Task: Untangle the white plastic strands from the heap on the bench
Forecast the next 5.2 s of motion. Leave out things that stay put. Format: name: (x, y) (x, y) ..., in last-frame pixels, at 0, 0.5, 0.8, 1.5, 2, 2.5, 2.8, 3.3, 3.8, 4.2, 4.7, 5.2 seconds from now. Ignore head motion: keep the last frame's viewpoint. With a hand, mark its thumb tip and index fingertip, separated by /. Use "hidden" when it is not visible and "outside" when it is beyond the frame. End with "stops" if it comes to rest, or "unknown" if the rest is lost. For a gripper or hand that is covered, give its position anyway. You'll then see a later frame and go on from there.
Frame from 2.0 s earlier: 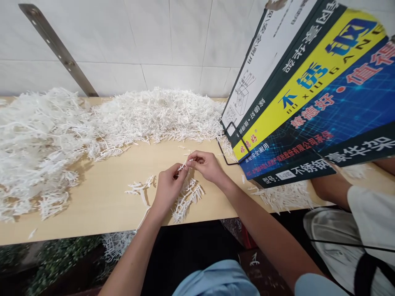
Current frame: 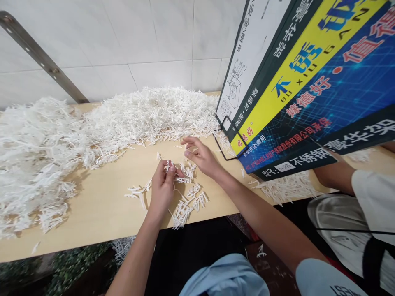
left hand: (175, 165)/(175, 170) (174, 164)/(173, 169) (180, 166)/(181, 169) (184, 166)/(186, 169) (179, 165)/(181, 166) (177, 164)/(177, 164) (171, 161)/(171, 161) (175, 163)/(171, 159) (174, 164)/(170, 165) (177, 165)/(170, 167) (189, 168)/(189, 173) (180, 166)/(183, 172)
right hand: (186, 151)/(184, 145) (194, 142)/(191, 139) (180, 162)/(182, 164) (183, 157)/(185, 163) (184, 153)/(183, 159) (188, 147)/(184, 142) (180, 165)/(176, 161) (185, 160)/(184, 160) (182, 162)/(180, 159) (181, 163)/(182, 162) (184, 156)/(188, 157) (184, 153)/(181, 147)

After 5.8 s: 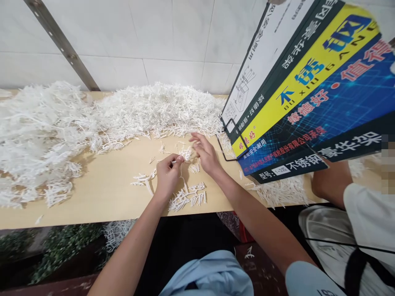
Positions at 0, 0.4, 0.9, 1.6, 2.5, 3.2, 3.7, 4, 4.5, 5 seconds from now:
white branched plastic sprig: (179, 180) (181, 180) (178, 178) (177, 179) (178, 178) (170, 175) stops
left hand: (181, 158)/(183, 165) (183, 160)/(183, 168) (179, 156)/(181, 163) (182, 158)/(182, 167) (180, 156)/(180, 166) (161, 150)/(165, 160) (161, 151)/(165, 160) (162, 151)/(165, 160) (165, 151)/(168, 160) (162, 148)/(165, 158)
right hand: (197, 139)/(192, 140) (200, 138)/(198, 149) (186, 151)/(189, 159) (188, 151)/(188, 158) (193, 144)/(194, 153) (179, 181)/(176, 176) (182, 167)/(184, 168) (182, 165)/(185, 170) (198, 153)/(190, 154) (185, 163)/(186, 165)

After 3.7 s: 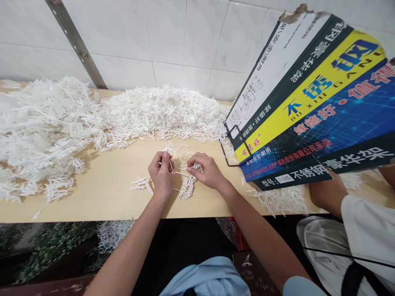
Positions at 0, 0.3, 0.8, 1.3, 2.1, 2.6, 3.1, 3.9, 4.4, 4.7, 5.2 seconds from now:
white branched plastic sprig: (177, 176) (177, 177) (178, 176) (177, 176) (186, 181) (186, 179) stops
left hand: (168, 151)/(170, 160) (169, 151)/(171, 160) (172, 152)/(174, 161) (169, 149)/(171, 159) (202, 174)/(195, 183) (196, 166)/(195, 175) (195, 166)/(195, 174) (195, 166)/(193, 174) (192, 163)/(191, 170) (189, 161)/(187, 171) (189, 161)/(188, 169)
right hand: (187, 169)/(189, 170) (187, 167)/(190, 172) (204, 156)/(196, 156) (190, 165)/(191, 168) (202, 151)/(205, 152) (192, 162)/(189, 166) (203, 150)/(194, 147) (213, 143)/(207, 155) (221, 141)/(214, 145) (204, 149)/(201, 157) (204, 148)/(201, 156)

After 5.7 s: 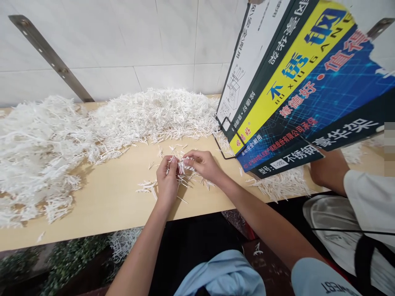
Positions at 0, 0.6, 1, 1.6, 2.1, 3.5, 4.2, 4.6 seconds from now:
left hand: (178, 157)/(179, 165) (188, 165)/(188, 172) (190, 167)/(190, 175) (188, 164)/(188, 169) (188, 165)/(187, 169) (182, 160)/(182, 162) (170, 156)/(169, 151) (179, 161)/(161, 145)
right hand: (183, 161)/(183, 160) (190, 150)/(183, 150) (196, 143)/(191, 142) (188, 151)/(190, 158) (198, 141)/(194, 150) (201, 137)/(199, 148) (192, 148)/(194, 151) (194, 147)/(195, 150)

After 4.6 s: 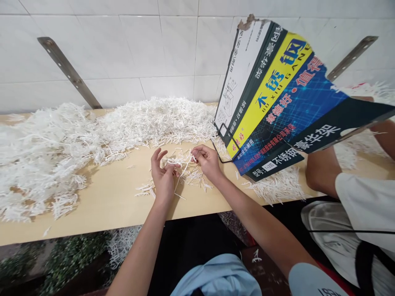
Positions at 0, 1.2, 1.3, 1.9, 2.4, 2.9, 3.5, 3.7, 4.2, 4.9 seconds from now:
white branched plastic sprig: hidden hidden hidden hidden hidden hidden hidden (92, 145) (170, 184) (185, 188)
small bunch of loose white plastic bits: (196, 175) (196, 175) (174, 177) (159, 168) hidden hidden hidden hidden hidden hidden
right hand: (191, 150)/(193, 153) (188, 163)/(189, 168) (187, 176)/(191, 182) (163, 196)/(152, 187) (164, 137)/(152, 134) (154, 158)/(150, 160) (67, 133)/(63, 133) (86, 116)/(85, 120) (190, 176)/(187, 177) (167, 161)/(169, 159)

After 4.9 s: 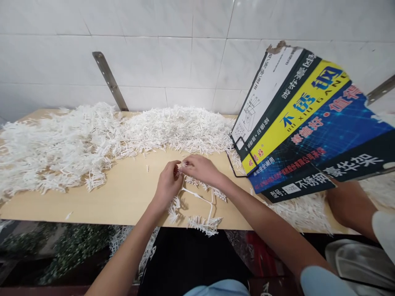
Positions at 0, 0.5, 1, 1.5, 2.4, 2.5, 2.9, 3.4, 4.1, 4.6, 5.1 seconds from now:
white branched plastic sprig: (197, 197) (199, 198) (197, 199) (196, 202) (197, 205) (198, 203) (191, 208) (192, 199) (196, 205) (195, 203) (199, 204)
left hand: (181, 174)/(181, 164) (191, 169)/(183, 181) (189, 177)/(180, 186) (186, 178)/(179, 186) (185, 179)/(177, 185) (185, 178)/(177, 183) (183, 185)/(174, 188) (184, 181)/(174, 185) (185, 183)/(176, 189) (183, 173)/(174, 183) (191, 178)/(185, 191)
right hand: (182, 167)/(184, 166) (186, 157)/(188, 166) (199, 148)/(196, 144) (190, 179)/(181, 172) (191, 165)/(189, 165) (194, 155)/(193, 160) (208, 146)/(204, 149) (192, 158)/(190, 164) (192, 163)/(192, 167) (196, 155)/(189, 151) (185, 163)/(179, 163)

